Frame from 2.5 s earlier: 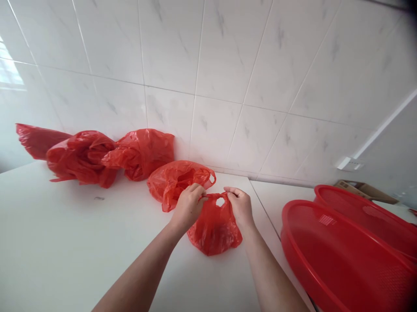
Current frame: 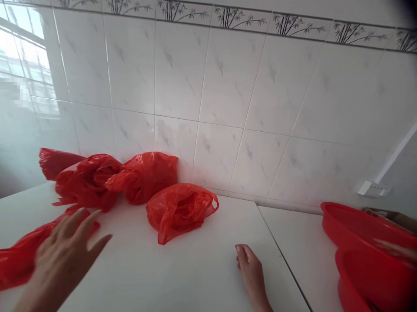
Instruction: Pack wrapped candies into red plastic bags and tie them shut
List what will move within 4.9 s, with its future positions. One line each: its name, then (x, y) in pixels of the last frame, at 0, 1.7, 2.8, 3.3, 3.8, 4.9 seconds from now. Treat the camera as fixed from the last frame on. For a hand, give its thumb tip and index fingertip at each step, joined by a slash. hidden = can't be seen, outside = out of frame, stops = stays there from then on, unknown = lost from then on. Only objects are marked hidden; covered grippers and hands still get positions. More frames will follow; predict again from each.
red plastic bag with handles: hidden (239, 255) (226, 269) (228, 270) (220, 267) (229, 279)
right hand: (238, 247)/(235, 252) (247, 243)/(238, 246) (230, 262)/(228, 270) unknown

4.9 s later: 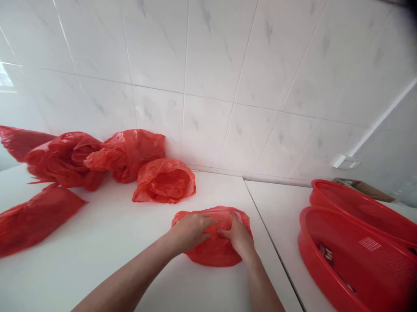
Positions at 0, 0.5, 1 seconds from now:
left hand: (207, 237)/(217, 229) (204, 246)/(214, 218) (207, 229)/(214, 233)
right hand: (220, 230)/(231, 210) (225, 222)/(222, 216) (221, 226)/(222, 217)

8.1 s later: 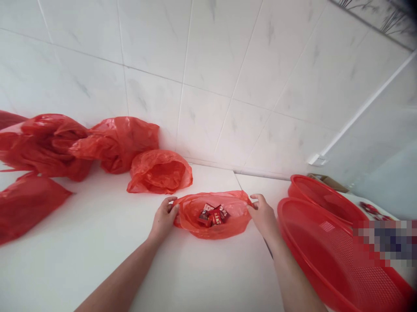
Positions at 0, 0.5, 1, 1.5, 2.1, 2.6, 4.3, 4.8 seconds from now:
red plastic bag with handles: (212, 216) (215, 215) (226, 213) (225, 245) (219, 248) (214, 235) (202, 227) (171, 231)
left hand: (180, 203)/(178, 199) (181, 196)/(178, 192) (202, 185)/(215, 164) (230, 193)/(228, 197) (209, 208)/(212, 212) (210, 197)/(209, 200) unknown
right hand: (249, 205)/(249, 199) (251, 203)/(248, 203) (282, 190)/(278, 191) (235, 200)/(229, 196) (231, 200)/(213, 208) (221, 196)/(212, 189) (204, 222)/(205, 224) (199, 233)/(199, 220)

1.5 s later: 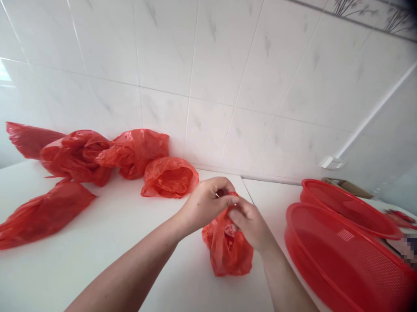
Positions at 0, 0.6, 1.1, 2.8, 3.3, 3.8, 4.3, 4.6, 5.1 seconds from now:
red plastic bag with handles: (228, 244) (224, 250) (219, 236) (209, 231) (179, 233) (82, 212) stops
stack of nested red plastic bags: (169, 178) (169, 178) (169, 178) (169, 178) (169, 178) (169, 178) (172, 178) (178, 183) (180, 183)
left hand: (231, 194)/(229, 198) (214, 210)/(217, 214) (215, 199)/(214, 202) unknown
right hand: (237, 201)/(232, 198) (234, 202)/(217, 210) (225, 199)/(216, 193) (211, 226)/(212, 227) (206, 236)/(206, 223) (207, 233)/(204, 234) (207, 232)/(203, 231) (190, 212)/(191, 197) (200, 196)/(198, 195)

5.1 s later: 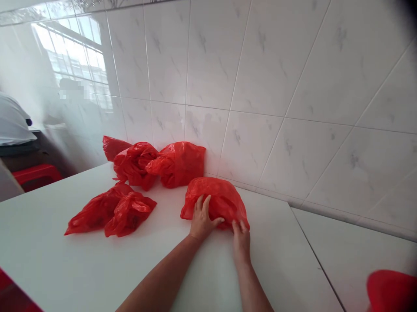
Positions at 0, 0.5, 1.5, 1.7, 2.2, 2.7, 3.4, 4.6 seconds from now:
stack of nested red plastic bags: (214, 201) (211, 192) (207, 197) stops
red plastic bag with handles: hidden (232, 245) (239, 275) (233, 255) (246, 265) (248, 259) (255, 305) (261, 295)
left hand: (220, 218)/(209, 197) (213, 203)/(210, 196) unknown
right hand: (235, 220)/(232, 219) (260, 239)/(252, 234) (277, 261)/(281, 261) (280, 263)/(282, 275) (257, 262)/(256, 266) (287, 267)/(288, 264) (295, 274)/(295, 280) outside/(271, 290)

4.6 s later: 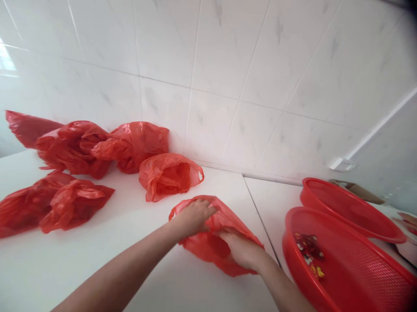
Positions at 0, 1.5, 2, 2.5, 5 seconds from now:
red plastic bag with handles: (214, 237) (224, 226) stops
handful of assorted wrapped candies: (309, 249) hidden hidden (300, 217) (218, 223)
left hand: (211, 231)/(222, 213) (198, 207)/(196, 200) (196, 209)/(197, 202) stops

